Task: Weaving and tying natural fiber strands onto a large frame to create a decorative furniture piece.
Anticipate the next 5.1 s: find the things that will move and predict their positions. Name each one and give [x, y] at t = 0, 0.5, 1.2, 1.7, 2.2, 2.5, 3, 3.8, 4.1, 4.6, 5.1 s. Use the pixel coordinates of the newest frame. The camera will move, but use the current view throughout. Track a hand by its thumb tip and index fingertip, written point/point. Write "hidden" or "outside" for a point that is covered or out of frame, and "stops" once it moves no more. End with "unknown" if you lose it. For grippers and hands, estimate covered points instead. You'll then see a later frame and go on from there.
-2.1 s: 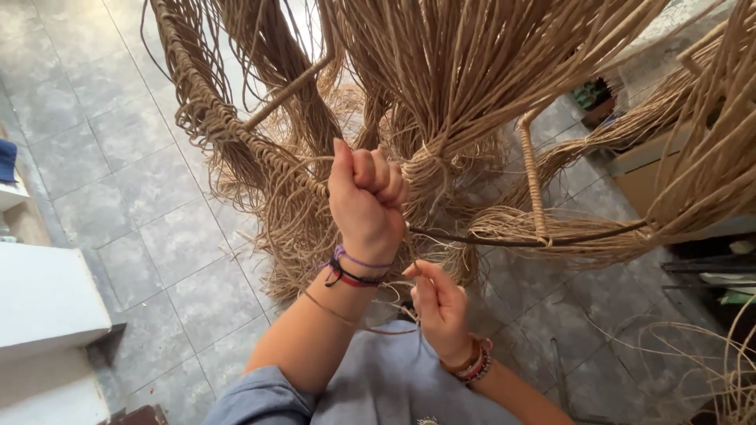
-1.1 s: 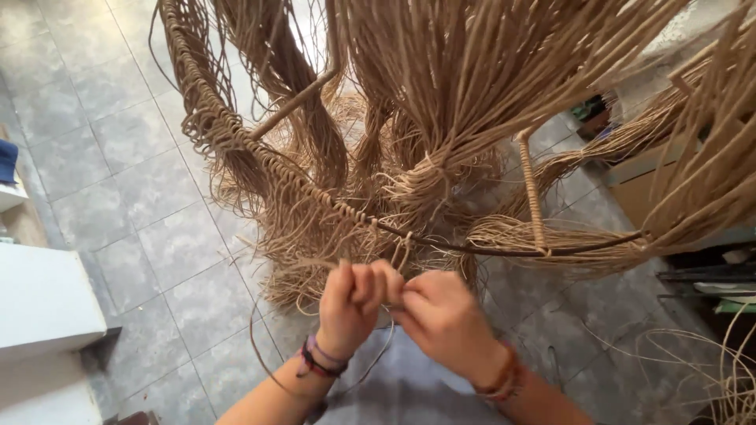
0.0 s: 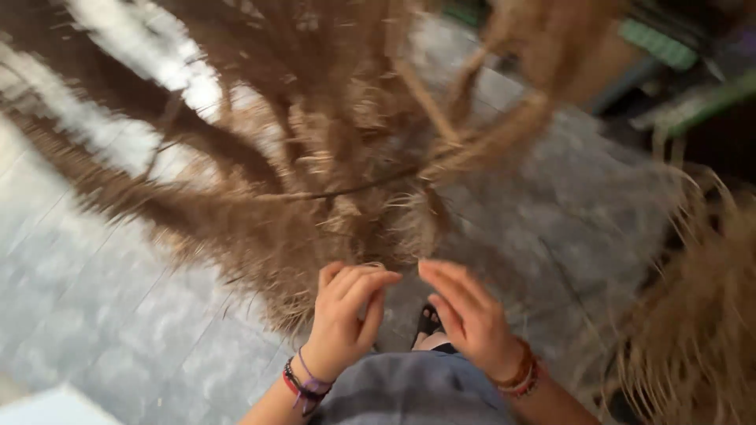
tan fiber strand: hidden hidden hidden outside outside outside outside outside outside outside [724, 403]
left hand: [376, 288]/[396, 281] [719, 402]/[718, 422] [741, 352]/[743, 359] outside/[738, 349] outside outside outside outside outside outside outside
right hand: [434, 295]/[420, 271] outside/[710, 423] [734, 365]/[746, 361] outside outside outside outside outside/[746, 386] [746, 422]/[720, 414] outside outside/[705, 417]

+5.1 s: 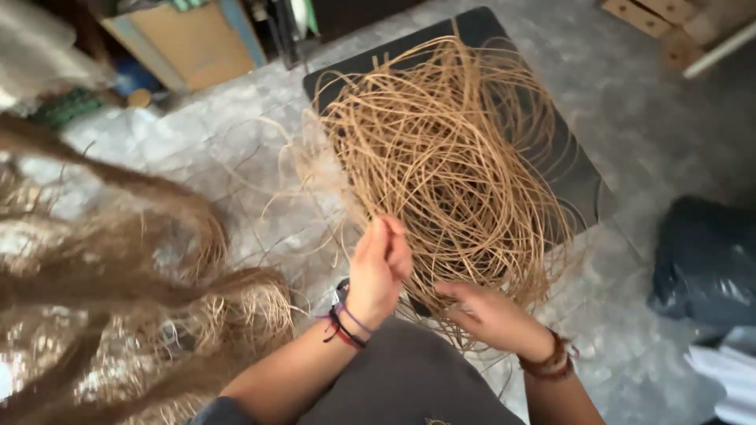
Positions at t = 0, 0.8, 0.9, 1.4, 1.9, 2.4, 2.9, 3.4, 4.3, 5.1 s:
tan fiber strand: [413, 287] [314, 390] [272, 406] outside outside outside outside outside outside outside
left hand: [380, 221]/[398, 235] [271, 384]/[293, 385] [258, 414]/[282, 412] outside outside outside outside outside outside outside
right hand: [448, 310]/[435, 285] [367, 396]/[376, 394] [330, 406]/[341, 407] outside outside outside outside outside outside outside

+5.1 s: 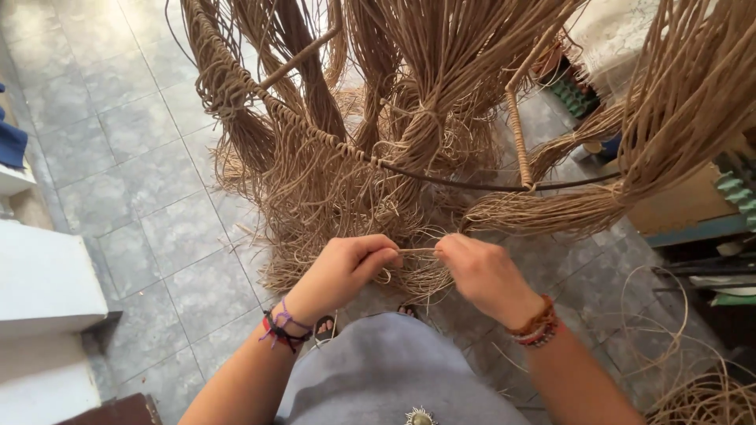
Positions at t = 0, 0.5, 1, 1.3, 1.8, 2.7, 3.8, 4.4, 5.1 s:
tan fiber strand: [416, 250] [421, 166] [445, 233] [459, 228] [441, 215] [437, 236] [424, 246] [405, 243] [412, 228]
left hand: [394, 253]/[400, 261] [414, 230]/[416, 184] [440, 263]/[433, 269] [456, 200]/[446, 201] [426, 225]/[432, 221] [387, 170]/[406, 164] [312, 190]/[320, 178] [394, 207]/[405, 165] [365, 96]/[363, 139]
right hand: [439, 252]/[442, 260] [441, 169]/[441, 166] [452, 236]/[439, 217] [447, 233]/[451, 228] [441, 228]/[434, 231] [441, 229]/[435, 233] [430, 232]/[412, 236] [414, 223]/[398, 223] [419, 233]/[410, 221]

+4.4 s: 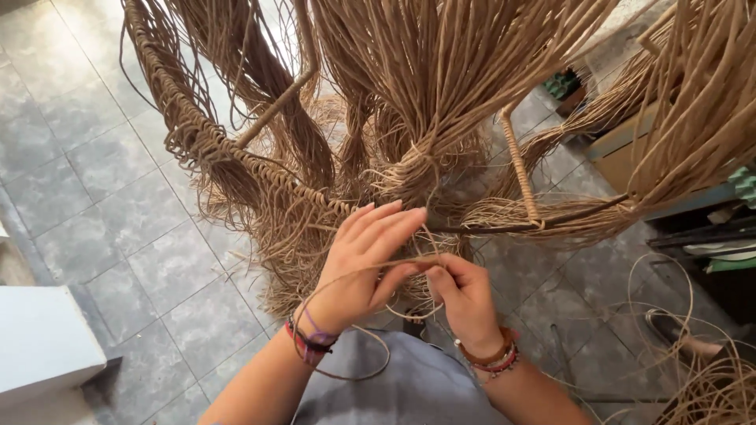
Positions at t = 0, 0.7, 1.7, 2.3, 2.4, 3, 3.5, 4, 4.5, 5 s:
tan fiber strand: [413, 262] [419, 247] [410, 253] [403, 248] [397, 245] [440, 284] [440, 284] hidden hidden hidden
left hand: [414, 265]/[421, 217] [367, 144]/[371, 190] [369, 284]/[372, 322] [388, 292]/[373, 315] [376, 293]/[381, 311] [387, 292]/[390, 253] [474, 365]/[493, 348] outside/[603, 420] outside outside
right hand: [432, 266]/[413, 265] [435, 270]/[424, 257] [409, 295]/[409, 293] [421, 230]/[428, 227] [422, 228]/[426, 227] [423, 253]/[420, 215] [503, 380]/[521, 335] outside/[637, 424] outside outside

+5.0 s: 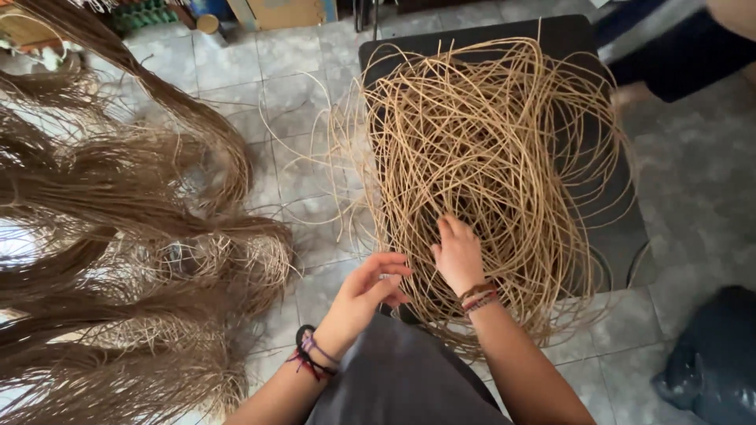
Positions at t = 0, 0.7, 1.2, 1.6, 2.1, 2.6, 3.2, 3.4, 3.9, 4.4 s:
tan fiber strand: hidden [418, 251] [454, 292] [452, 309] [453, 281] [463, 266] [465, 291] [478, 261] [512, 271] [476, 221]
left hand: [395, 278]/[406, 261] [401, 241]/[423, 240] [435, 282]/[448, 296] [438, 307]/[442, 321] [443, 244]/[459, 226] [461, 293]/[482, 264] [455, 268]/[467, 270] [471, 273]/[471, 294] [487, 224]/[510, 227] [519, 241]/[521, 259]
right hand: [432, 243]/[439, 220] [432, 291]/[422, 260] [469, 297]/[459, 289] [479, 273]/[485, 267] [457, 311]/[453, 332] [475, 286]/[469, 303] [473, 327]/[467, 338] [514, 275]/[487, 267] [534, 306]/[524, 313] [539, 278]/[533, 280]

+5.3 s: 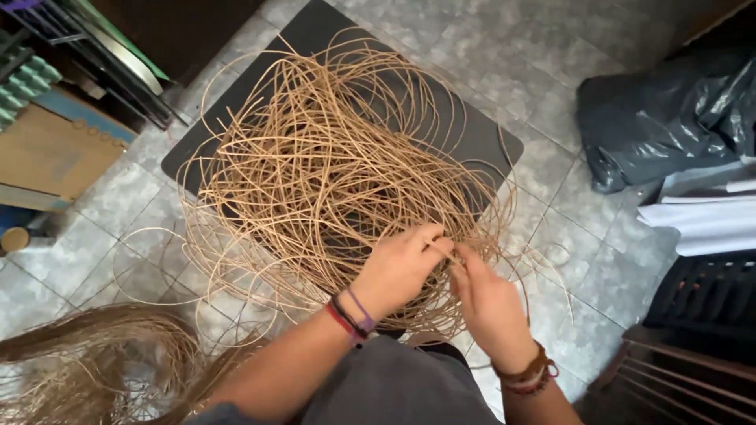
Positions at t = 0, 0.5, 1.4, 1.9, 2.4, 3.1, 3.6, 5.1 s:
tan fiber strand: [446, 253] [488, 265] [537, 267] [532, 277] [499, 329] outside outside outside
left hand: [437, 256]/[447, 241] [472, 260]/[494, 247] [505, 277]/[531, 254] [512, 291]/[510, 281] [456, 358]/[453, 346] outside outside outside
right hand: [456, 272]/[457, 247] [491, 280]/[493, 285] [554, 278]/[542, 270] [559, 283]/[551, 281] [543, 310]/[550, 321] outside outside outside

